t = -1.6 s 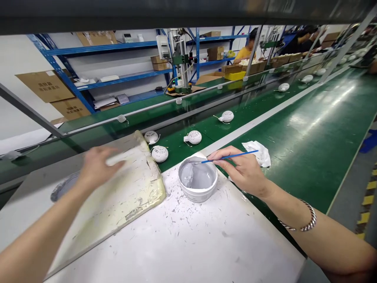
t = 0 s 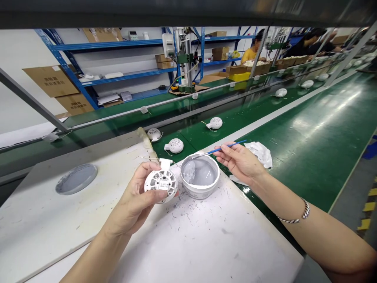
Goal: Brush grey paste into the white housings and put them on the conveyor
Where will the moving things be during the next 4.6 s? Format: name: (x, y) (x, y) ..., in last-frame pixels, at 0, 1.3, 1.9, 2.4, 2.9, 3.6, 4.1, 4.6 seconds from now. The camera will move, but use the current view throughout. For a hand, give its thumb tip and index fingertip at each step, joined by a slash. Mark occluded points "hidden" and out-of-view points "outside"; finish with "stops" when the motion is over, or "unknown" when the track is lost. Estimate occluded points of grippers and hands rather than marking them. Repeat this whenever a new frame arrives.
blue paintbrush: (223, 149) (227, 176) (201, 200) (238, 166) (235, 154) (225, 155) (223, 147) (223, 148)
round white housing: (161, 186) (167, 200) (173, 217) (82, 173) (4, 200) hidden hidden hidden
round white housing: (176, 145) (176, 145) (176, 145) (176, 145) (176, 145) (162, 145) (143, 151) (148, 179)
left hand: (168, 190)/(160, 169) (172, 192)/(166, 180) (190, 221)/(173, 200) (101, 175)/(83, 170) (143, 159)/(141, 151) (171, 151)/(170, 144) (141, 150)/(134, 142) (158, 174)/(143, 163)
right hand: (220, 144)/(222, 147) (214, 179)/(219, 178) (209, 220)/(191, 228) (223, 163)/(212, 156) (222, 156)/(215, 158) (216, 157)/(214, 157) (222, 141)/(223, 147) (222, 142)/(223, 146)

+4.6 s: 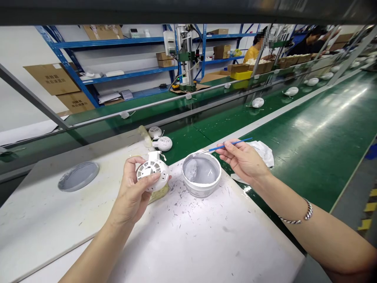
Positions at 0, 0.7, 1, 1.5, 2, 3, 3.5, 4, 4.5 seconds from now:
blue paintbrush: (225, 146) (225, 168) (234, 195) (253, 218) (225, 222) (222, 224) (245, 186) (238, 152) (230, 155)
round white housing: (153, 175) (173, 200) (170, 200) (170, 202) (196, 261) (186, 212) (115, 171) hidden hidden
left hand: (160, 171)/(145, 160) (166, 172)/(177, 177) (165, 172)/(177, 177) (164, 174)/(178, 180) (189, 209)/(211, 223) (188, 210)/(185, 189) (123, 172)/(114, 162) unknown
right hand: (224, 141)/(225, 145) (223, 166)/(224, 166) (223, 198)/(218, 203) (239, 217)/(234, 225) (209, 236)/(201, 235) (220, 226)/(195, 213) (227, 175)/(213, 172) (221, 155)/(215, 153) (218, 158)/(213, 159)

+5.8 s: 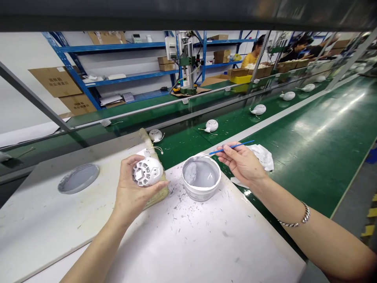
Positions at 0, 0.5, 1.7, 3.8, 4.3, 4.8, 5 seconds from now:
blue paintbrush: (228, 148) (226, 149) (233, 237) (240, 153) (226, 162) (226, 155) (227, 149)
round white housing: (147, 171) (153, 180) (169, 204) hidden hidden hidden hidden
round white housing: (211, 125) (211, 125) (211, 125) (211, 125) (182, 124) (139, 122) (126, 137)
left hand: (168, 181)/(144, 159) (141, 162)/(150, 162) (166, 176)/(178, 184) unknown
right hand: (224, 145)/(225, 147) (224, 145)/(225, 147) (222, 237)/(219, 251) (226, 155)/(218, 154) (220, 164)/(212, 164) (219, 156)/(215, 158) (222, 147)/(220, 150)

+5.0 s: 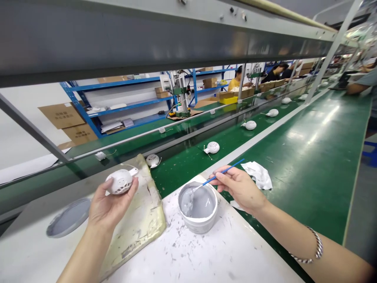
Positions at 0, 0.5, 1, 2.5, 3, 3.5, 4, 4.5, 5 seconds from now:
blue paintbrush: (219, 174) (219, 177) (218, 174) (242, 235) (221, 263) (226, 259) (220, 260) (229, 221) (238, 185)
round white housing: (119, 182) (135, 202) (144, 219) (166, 243) outside (187, 255) (184, 253) (90, 220) hidden
left hand: (115, 180)/(122, 174) (151, 205)/(137, 185) (159, 212)/(152, 199) (161, 208)/(174, 218) (184, 241)/(206, 266) (203, 257)/(188, 229) (187, 252)/(183, 225) (106, 218)/(95, 203) (112, 192)/(101, 190)
right hand: (214, 173)/(214, 175) (211, 177)/(213, 178) (217, 169)/(217, 171) (232, 241)/(227, 241) outside/(200, 270) (221, 261)/(199, 250) (221, 273)/(192, 254) (221, 208)/(205, 205) (222, 185)/(211, 180)

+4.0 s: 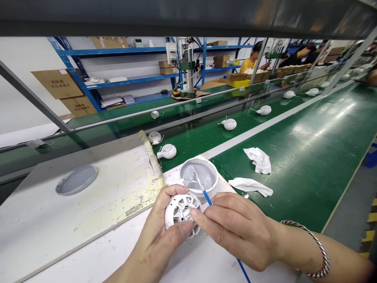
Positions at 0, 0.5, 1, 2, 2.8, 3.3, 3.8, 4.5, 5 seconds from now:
blue paintbrush: (220, 222) (232, 192) (245, 162) (224, 159) (224, 152) (226, 150) (221, 166) (226, 183) (254, 160)
round white housing: (183, 215) (96, 176) hidden hidden hidden hidden hidden hidden hidden
round white housing: (168, 151) (168, 151) (168, 151) (135, 145) (147, 177) (158, 188) (162, 196) (170, 201) (121, 180)
left hand: (189, 214)/(184, 193) (110, 182)/(99, 167) (114, 160)/(104, 158) (131, 146)/(131, 141) (145, 178)/(149, 162) (165, 192)/(162, 171) (162, 180)/(166, 178) (177, 196)/(171, 183) (132, 182)/(122, 171)
right hand: (220, 231)/(193, 216) (225, 181)/(209, 176) (227, 161)/(218, 154) (215, 161)/(213, 162) (221, 149)/(222, 150) (224, 147)/(225, 149) (223, 162)/(225, 164) (212, 187)/(215, 186) (241, 159)/(245, 158)

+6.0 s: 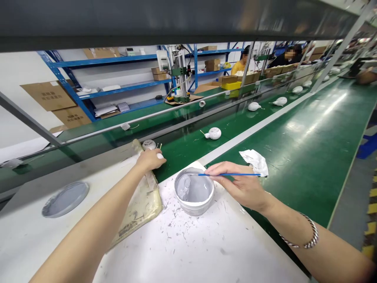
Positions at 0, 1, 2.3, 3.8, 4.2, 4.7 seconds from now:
blue paintbrush: (225, 175) (215, 162) (217, 193) (219, 177) (219, 170) (218, 159)
round white housing: (158, 157) (121, 196) (156, 222) hidden hidden hidden
round white housing: (214, 133) (214, 133) (214, 133) (214, 133) (190, 141) (149, 155)
left hand: (163, 149)/(161, 148) (151, 189)/(134, 168) (165, 211)/(165, 195) (143, 155)/(134, 151) (174, 157)/(168, 152) (152, 150)/(150, 147)
right hand: (213, 177)/(206, 176) (214, 157)/(215, 161) (203, 195)/(206, 197) (210, 179)/(204, 181) (210, 172)/(210, 173) (214, 156)/(215, 159)

